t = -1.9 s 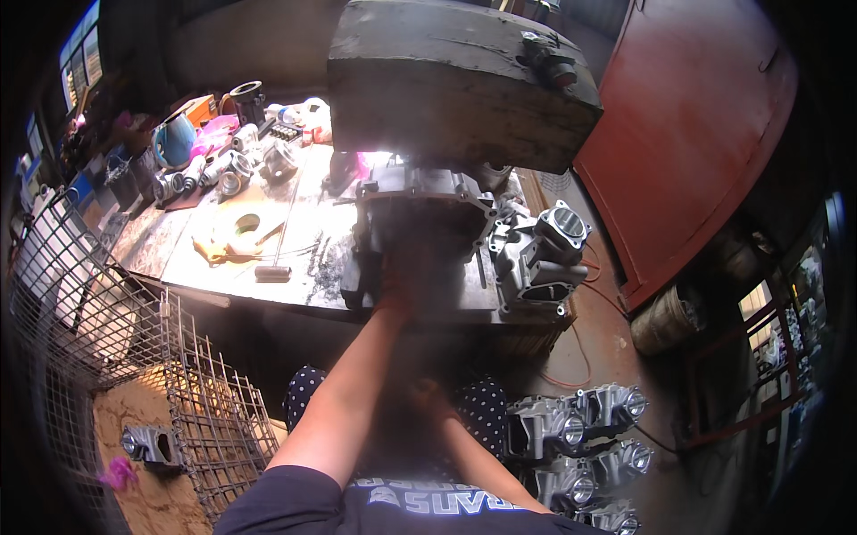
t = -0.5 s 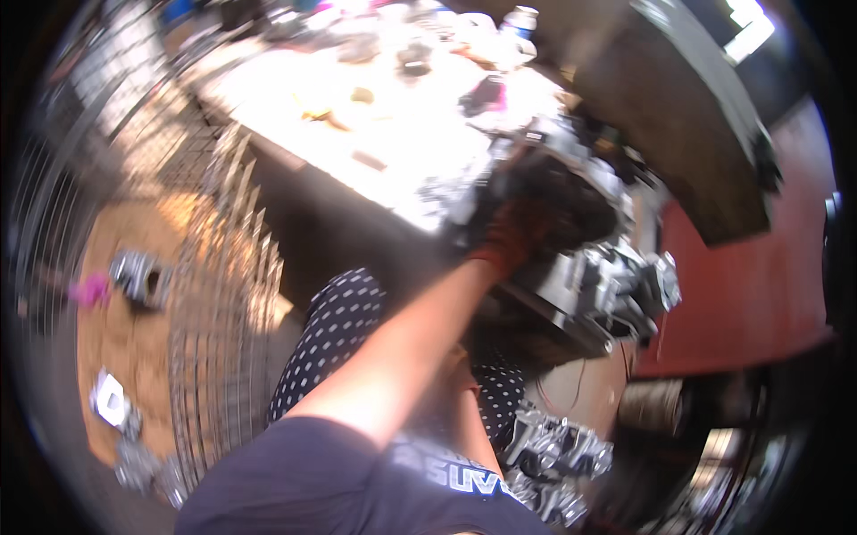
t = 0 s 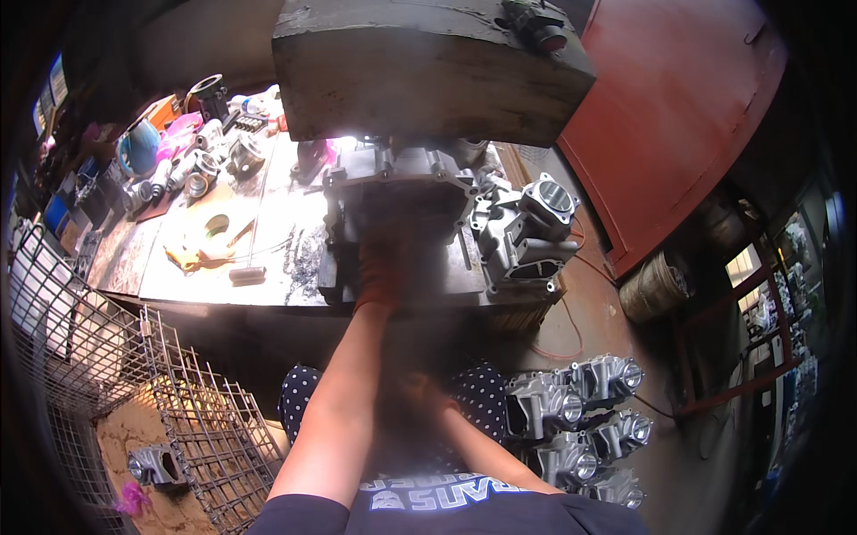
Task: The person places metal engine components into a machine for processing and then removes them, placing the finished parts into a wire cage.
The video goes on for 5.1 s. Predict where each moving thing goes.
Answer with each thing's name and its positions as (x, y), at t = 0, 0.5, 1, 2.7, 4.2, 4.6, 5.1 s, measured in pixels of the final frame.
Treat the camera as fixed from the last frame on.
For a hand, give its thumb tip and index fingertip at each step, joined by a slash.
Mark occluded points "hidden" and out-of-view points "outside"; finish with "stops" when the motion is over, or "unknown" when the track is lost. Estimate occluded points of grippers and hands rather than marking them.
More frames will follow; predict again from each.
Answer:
right hand: (398, 391)/(399, 379) (391, 388)/(397, 378) (397, 388)/(403, 378) (460, 270)/(480, 274) (385, 409)/(394, 403) (385, 411)/(393, 404) (384, 418)/(390, 406)

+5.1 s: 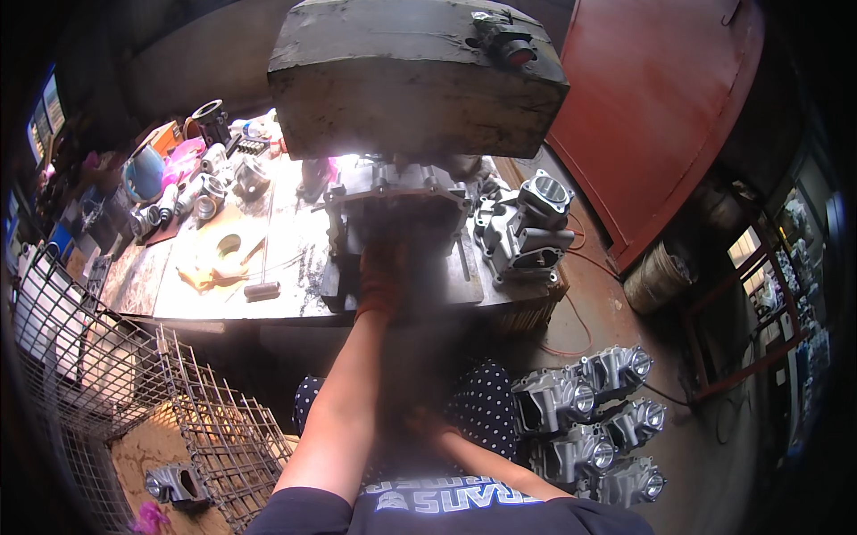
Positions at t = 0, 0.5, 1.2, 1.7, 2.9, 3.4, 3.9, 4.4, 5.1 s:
silver aluminium engine crankcase: (399, 219) (400, 218) (408, 220) (418, 213) (384, 213) (397, 220) stops
left hand: (404, 263)/(402, 234) (403, 257)/(406, 231) (410, 253)/(409, 224) (410, 258)/(406, 231) (397, 238)/(392, 223) (397, 254)/(398, 228) (404, 258)/(405, 234) (404, 263)/(402, 232) (402, 270)/(400, 233)
right hand: (401, 425)/(406, 413) (411, 425)/(406, 414) (579, 299)/(558, 281) outside (467, 219)/(431, 156) (402, 406)/(404, 394) (395, 427)/(399, 414) stops

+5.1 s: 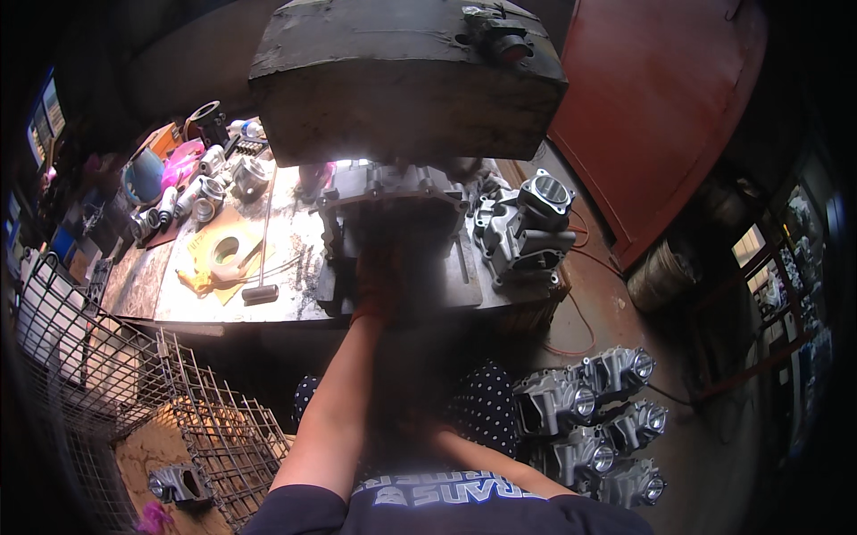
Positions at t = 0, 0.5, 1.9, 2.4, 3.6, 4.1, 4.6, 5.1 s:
right hand: (397, 427)/(401, 418) (398, 425)/(401, 416) (398, 424)/(401, 416) (400, 428)/(404, 416) (398, 427)/(400, 415) (396, 425)/(399, 415) (444, 322)/(456, 297) (439, 262)/(450, 250)

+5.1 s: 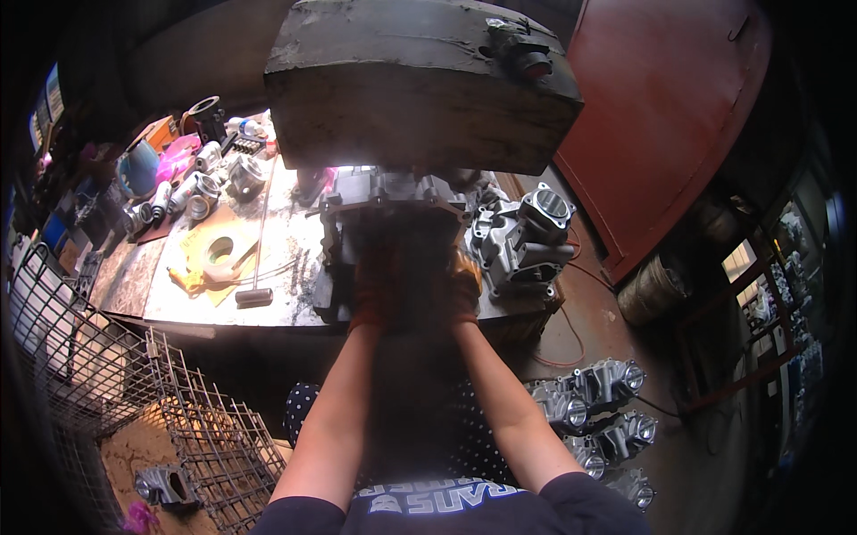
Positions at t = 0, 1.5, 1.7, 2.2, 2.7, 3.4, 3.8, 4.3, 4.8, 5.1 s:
silver aluminium engine crankcase: (396, 230) (398, 229) (396, 229) (396, 230) (397, 230) (396, 230) (397, 230) (388, 244) (451, 309) (588, 446)
left hand: (395, 267)/(399, 242) (402, 275)/(400, 240) (402, 274)/(398, 240) (399, 273)/(399, 240) (398, 271)/(399, 240) (401, 273)/(401, 241) (397, 272)/(398, 244) (314, 217)/(331, 209) (382, 331)/(371, 299) (556, 470)/(585, 422)
right hand: (437, 271)/(448, 259) (437, 270)/(450, 270) (437, 271)/(450, 267) (440, 270)/(448, 257) (437, 269)/(451, 260) (440, 269)/(450, 262) (439, 264)/(448, 268) (431, 275)/(457, 260) (533, 304)/(526, 296) (652, 365)/(635, 345)

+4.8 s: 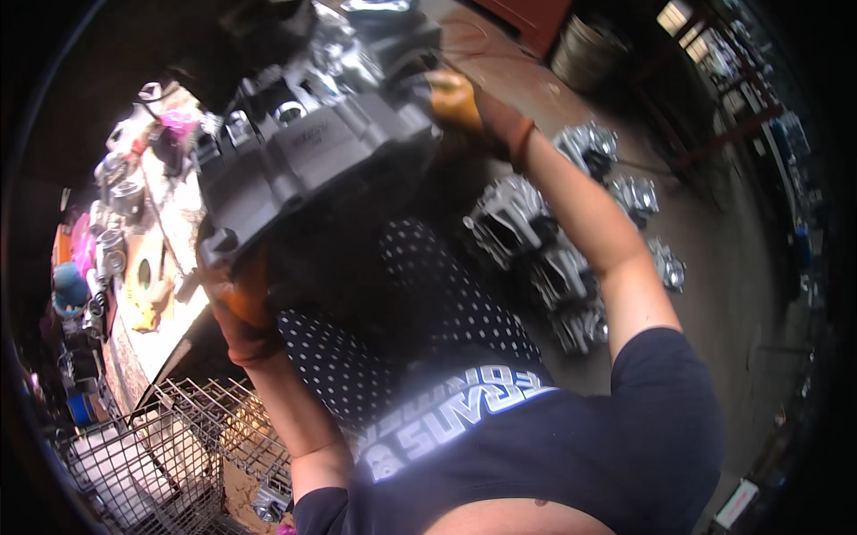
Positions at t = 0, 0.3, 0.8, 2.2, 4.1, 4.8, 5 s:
silver aluminium engine crankcase: (319, 167) (562, 244) (659, 324) hidden hidden hidden hidden
silver aluminium engine crankcase: hidden hidden hidden outside (216, 419) (210, 155) (192, 159)
left hand: (261, 242)/(236, 220) (532, 295)/(529, 218) (593, 357)/(626, 344) outside (130, 389)/(121, 359) (220, 210)/(200, 180) (175, 188)/(183, 165)
right hand: (416, 106)/(406, 101) (597, 107)/(560, 89) (696, 305)/(689, 279) (464, 287)/(444, 281) (245, 350)/(224, 327) (249, 133)/(253, 109) (222, 113)/(222, 100)

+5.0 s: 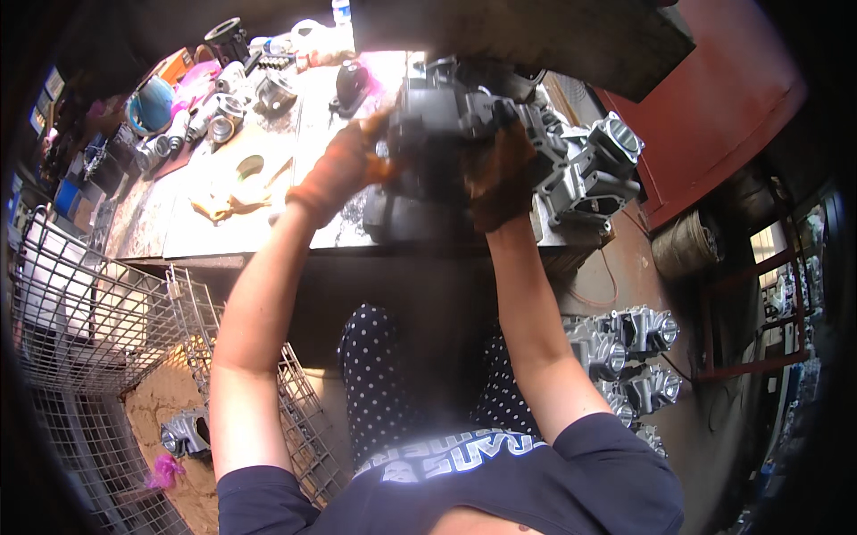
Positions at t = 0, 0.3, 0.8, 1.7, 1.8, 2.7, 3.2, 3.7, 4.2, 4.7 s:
silver aluminium engine crankcase: (449, 134) (431, 129) (461, 137) stops
left hand: (399, 135)/(412, 122) (401, 138)/(401, 107) (405, 130)/(403, 109) (387, 175)/(375, 134) (389, 195)/(368, 152) (445, 187)/(427, 156) (442, 179)/(447, 151) (454, 184)/(453, 155) (463, 185)/(458, 154) (463, 188)/(459, 152)
right hand: (485, 121)/(486, 108) (490, 82)/(468, 76) (605, 130)/(622, 107) (570, 143)/(610, 126) (521, 179)/(552, 159) (502, 175)/(510, 174) (495, 189)/(517, 178) (444, 342)/(447, 327) (448, 352)/(452, 339) (444, 355)/(448, 345)

